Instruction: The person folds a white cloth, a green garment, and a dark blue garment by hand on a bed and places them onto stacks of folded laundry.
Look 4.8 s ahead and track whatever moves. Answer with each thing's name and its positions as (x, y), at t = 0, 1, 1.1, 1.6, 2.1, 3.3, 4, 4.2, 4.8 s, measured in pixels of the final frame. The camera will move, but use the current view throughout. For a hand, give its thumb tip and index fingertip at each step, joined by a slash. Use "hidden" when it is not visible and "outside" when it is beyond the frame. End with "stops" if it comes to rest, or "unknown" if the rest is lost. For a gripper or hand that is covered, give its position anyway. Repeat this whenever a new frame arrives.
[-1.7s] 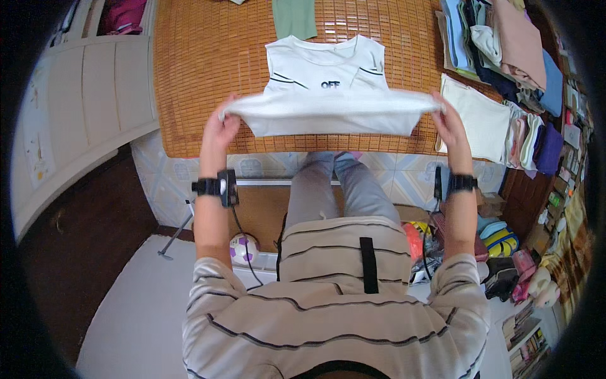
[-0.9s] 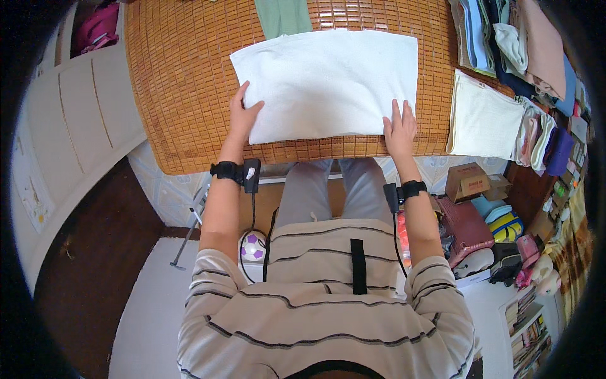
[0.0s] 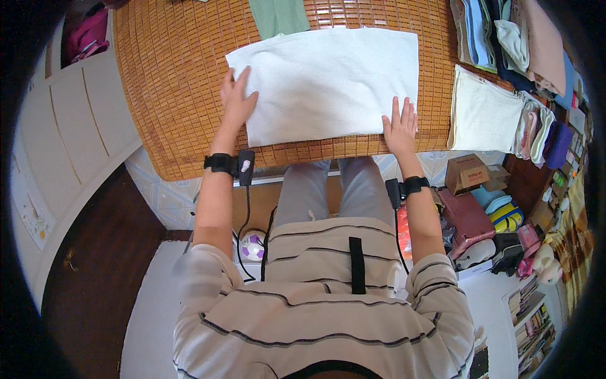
white sleeveless shirt: (327, 85) (352, 95) (354, 93) (365, 96) (403, 90) (393, 80) (387, 76) (388, 76) (387, 92)
left hand: (254, 93)/(248, 68) (320, 85)/(305, 68) (322, 84)/(307, 69) (323, 88)/(316, 83) (333, 44)/(339, 44) (345, 92)/(338, 85) (328, 80)/(319, 67) (335, 79)/(321, 66) (338, 106)/(327, 92)
right hand: (384, 117)/(396, 98) (380, 123)/(401, 116) (376, 127)/(393, 125) (383, 127)/(382, 130) (439, 99)/(423, 92) (416, 86)/(416, 83) (414, 81)/(415, 79) (414, 88)/(420, 83) (410, 107)/(412, 100)

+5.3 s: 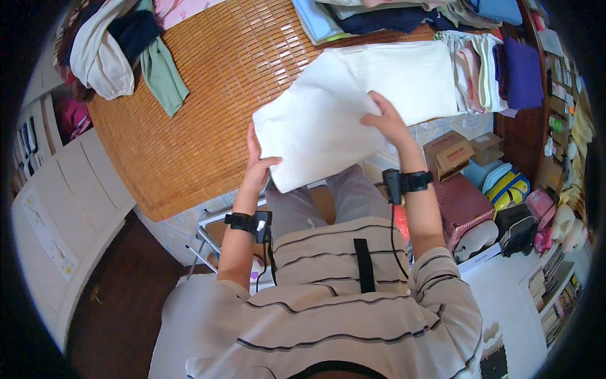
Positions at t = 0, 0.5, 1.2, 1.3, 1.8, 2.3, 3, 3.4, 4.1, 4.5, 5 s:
white sleeveless shirt: (319, 123) (412, 88) stops
light green pants: (162, 74) (162, 74) (162, 74) (162, 74) (162, 74) (163, 71) (162, 69) (94, 60) (86, 181) (181, 153) (240, 221)
left hand: (281, 161)/(256, 122) (371, 114)/(365, 81) (366, 111)/(366, 81) (365, 111)/(362, 81) (267, 128)/(263, 119) (197, 101)/(183, 99) (206, 97)/(203, 95) (202, 119)/(208, 102) (147, 174)/(175, 153) (235, 154)/(240, 132) (269, 266)/(279, 255)
right hand: (363, 119)/(363, 94) (447, 96)/(452, 83) (398, 71)/(415, 48) (398, 72)/(415, 48) (359, 120)/(360, 94) (407, 154)/(411, 145) (409, 175)/(409, 171) (255, 80)/(256, 88) (196, 232)/(197, 227) (265, 192)/(270, 181) (256, 129)/(252, 128)

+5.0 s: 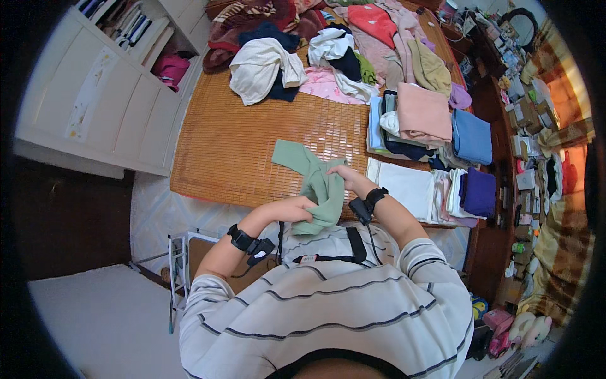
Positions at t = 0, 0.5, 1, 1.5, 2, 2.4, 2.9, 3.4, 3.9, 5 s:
light green pants: (318, 185) (305, 104) (315, 173) (320, 169) (332, 175) (349, 180) (346, 182) (348, 185) (362, 188) (358, 175)
left hand: (310, 223)/(317, 222) (276, 154)/(281, 140) (268, 139)/(281, 141) (272, 144)/(275, 147) (306, 171)/(311, 151) (345, 187)/(349, 154) (344, 174)/(345, 166) (336, 165)/(336, 155) (336, 191)/(349, 166) (335, 166)/(334, 151)
right hand: (327, 169)/(321, 169) (342, 124)/(326, 97) (345, 187)/(336, 166) (361, 168)/(359, 150) (366, 165)/(357, 144) (372, 168)/(365, 147) (366, 169)/(377, 137) (381, 168)/(374, 155) (405, 169)/(399, 161) (400, 148)/(400, 143)

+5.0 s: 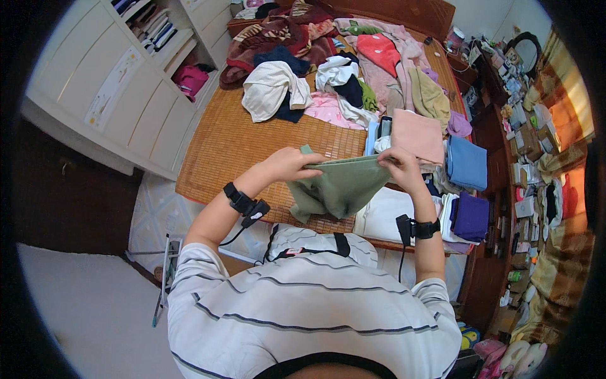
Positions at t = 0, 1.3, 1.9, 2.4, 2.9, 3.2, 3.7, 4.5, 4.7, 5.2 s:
light green pants: (339, 185) (314, 167) (316, 158) (308, 150) (301, 137) (293, 100) (284, 69) (239, 82) (197, 95) (153, 98)
left hand: (319, 176)/(321, 163) (309, 119)/(315, 116) (303, 115)/(306, 117) (293, 108)/(292, 113) (278, 99)/(272, 110) (265, 61)/(272, 59) outside outside outside (102, 45)/(100, 43)
right hand: (383, 164)/(382, 159) (323, 167)/(326, 157) (337, 154)/(343, 148) (325, 152)/(331, 144) (329, 128)/(335, 119) (335, 64)/(336, 53) outside outside outside (141, 19)/(143, 13)

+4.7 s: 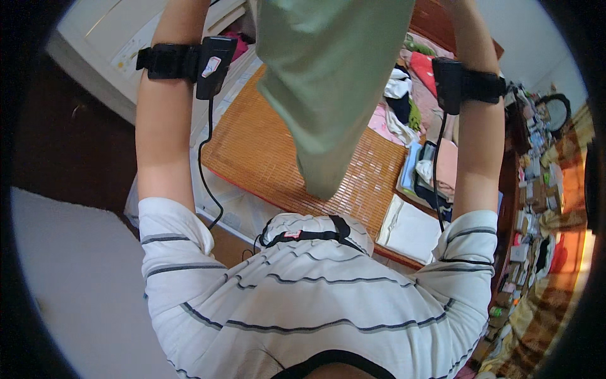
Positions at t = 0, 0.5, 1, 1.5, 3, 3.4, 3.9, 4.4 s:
light green pants: (329, 81) (246, 55) (250, 59) (331, 192) (312, 178) (324, 193) (328, 189) (319, 178)
left hand: outside outside (211, 47)/(204, 31) (341, 236)/(342, 228) (325, 210)/(309, 214) (331, 234)/(326, 235) (317, 206)/(315, 204) (303, 172)/(291, 165)
right hand: outside outside (309, 15)/(302, 3) (387, 207)/(382, 201) (345, 202)/(354, 195) (355, 221)/(356, 223) (358, 193)/(354, 193) (334, 182)/(341, 168)

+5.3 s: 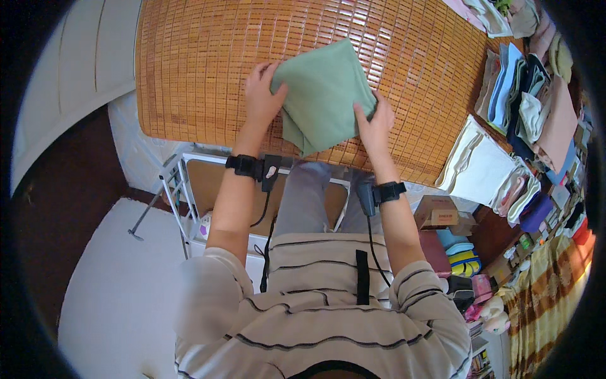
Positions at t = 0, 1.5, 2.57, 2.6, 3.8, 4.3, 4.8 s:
light green pants: (324, 97) (457, 199) (487, 175) stops
left hand: (285, 83)/(270, 60) (424, 161)/(428, 165) (464, 180)/(486, 160) (464, 181)/(484, 159) (344, 128)/(321, 109) (309, 60)/(296, 55) outside
right hand: (358, 106)/(377, 93) (472, 223)/(465, 196) (483, 178)/(497, 172) (480, 178)/(495, 171) (462, 205)/(478, 194) (441, 245)/(438, 246) (433, 272)/(430, 272)

